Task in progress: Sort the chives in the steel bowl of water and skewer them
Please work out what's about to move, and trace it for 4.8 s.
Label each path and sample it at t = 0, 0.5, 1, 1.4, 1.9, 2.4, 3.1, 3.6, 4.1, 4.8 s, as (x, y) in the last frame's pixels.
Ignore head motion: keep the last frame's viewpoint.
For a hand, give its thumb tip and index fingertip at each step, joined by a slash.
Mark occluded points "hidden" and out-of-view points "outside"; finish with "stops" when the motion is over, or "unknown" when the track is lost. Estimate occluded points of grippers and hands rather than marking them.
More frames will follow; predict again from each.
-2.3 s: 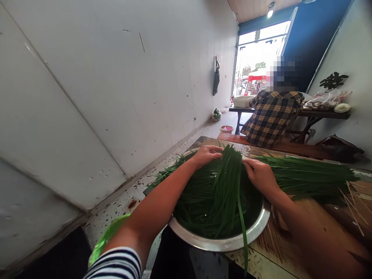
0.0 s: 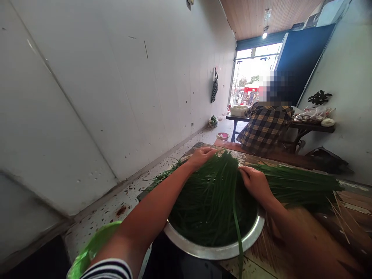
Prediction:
left hand: (216, 151)/(217, 153) (217, 152)/(217, 153) (218, 155)/(219, 153) (218, 155)/(219, 153) (220, 160)/(225, 158) (225, 155)/(229, 159) (223, 156)/(224, 159) (222, 157)/(222, 159) stops
right hand: (240, 170)/(236, 169) (241, 171)/(236, 170) (241, 171)/(237, 169) (241, 171)/(236, 170) (240, 171)/(234, 171) (238, 171)/(232, 170) (238, 171)/(238, 180) stops

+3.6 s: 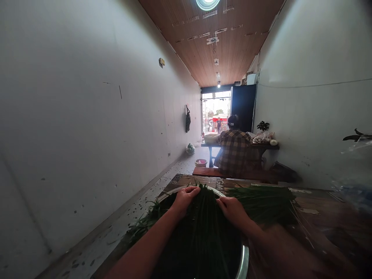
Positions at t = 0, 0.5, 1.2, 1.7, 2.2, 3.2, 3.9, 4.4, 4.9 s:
left hand: (201, 188)/(202, 189) (202, 189)/(201, 189) (201, 189)/(200, 188) (201, 190)/(200, 190) (198, 188)/(196, 189) (203, 190)/(206, 192) (208, 186)/(210, 188) (189, 192)/(186, 190) (191, 188)/(192, 188)
right hand: (218, 199)/(220, 210) (217, 200)/(219, 209) (217, 200)/(218, 209) (216, 202)/(217, 211) (213, 202)/(211, 207) (215, 201)/(211, 199) (219, 199)/(215, 198) (221, 199)/(221, 199) (220, 200)/(219, 199)

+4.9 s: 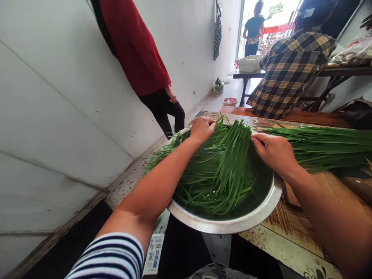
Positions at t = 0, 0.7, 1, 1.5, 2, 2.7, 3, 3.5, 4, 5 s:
left hand: (216, 124)/(217, 124) (226, 122)/(226, 124) (224, 122)/(224, 123) (224, 121)/(225, 122) (222, 121)/(223, 120) (226, 121)/(227, 120) (226, 122)/(227, 119) (226, 122)/(227, 119) (226, 123)/(227, 119) (230, 121)/(229, 119)

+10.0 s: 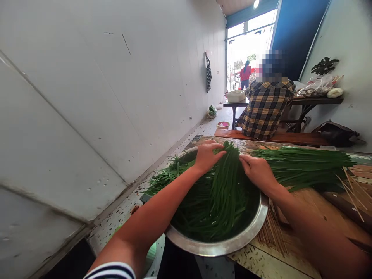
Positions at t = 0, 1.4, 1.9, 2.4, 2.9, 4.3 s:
left hand: (225, 151)/(225, 147) (221, 147)/(221, 145) (207, 153)/(206, 151) (206, 150)/(205, 150) (206, 151)/(207, 148) (218, 147)/(216, 146)

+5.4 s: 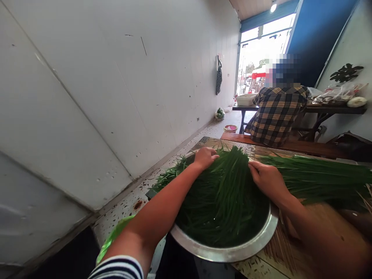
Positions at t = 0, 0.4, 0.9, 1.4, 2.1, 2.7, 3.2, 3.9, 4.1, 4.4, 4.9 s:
left hand: (219, 157)/(217, 155) (217, 154)/(217, 154) (223, 150)/(223, 151) (225, 150)/(225, 149) (224, 150)/(228, 149) (216, 152)/(217, 152) (225, 151)/(225, 149) (226, 151)/(227, 149) (225, 150)/(229, 149) (217, 161)/(218, 161) (212, 166)/(217, 169)

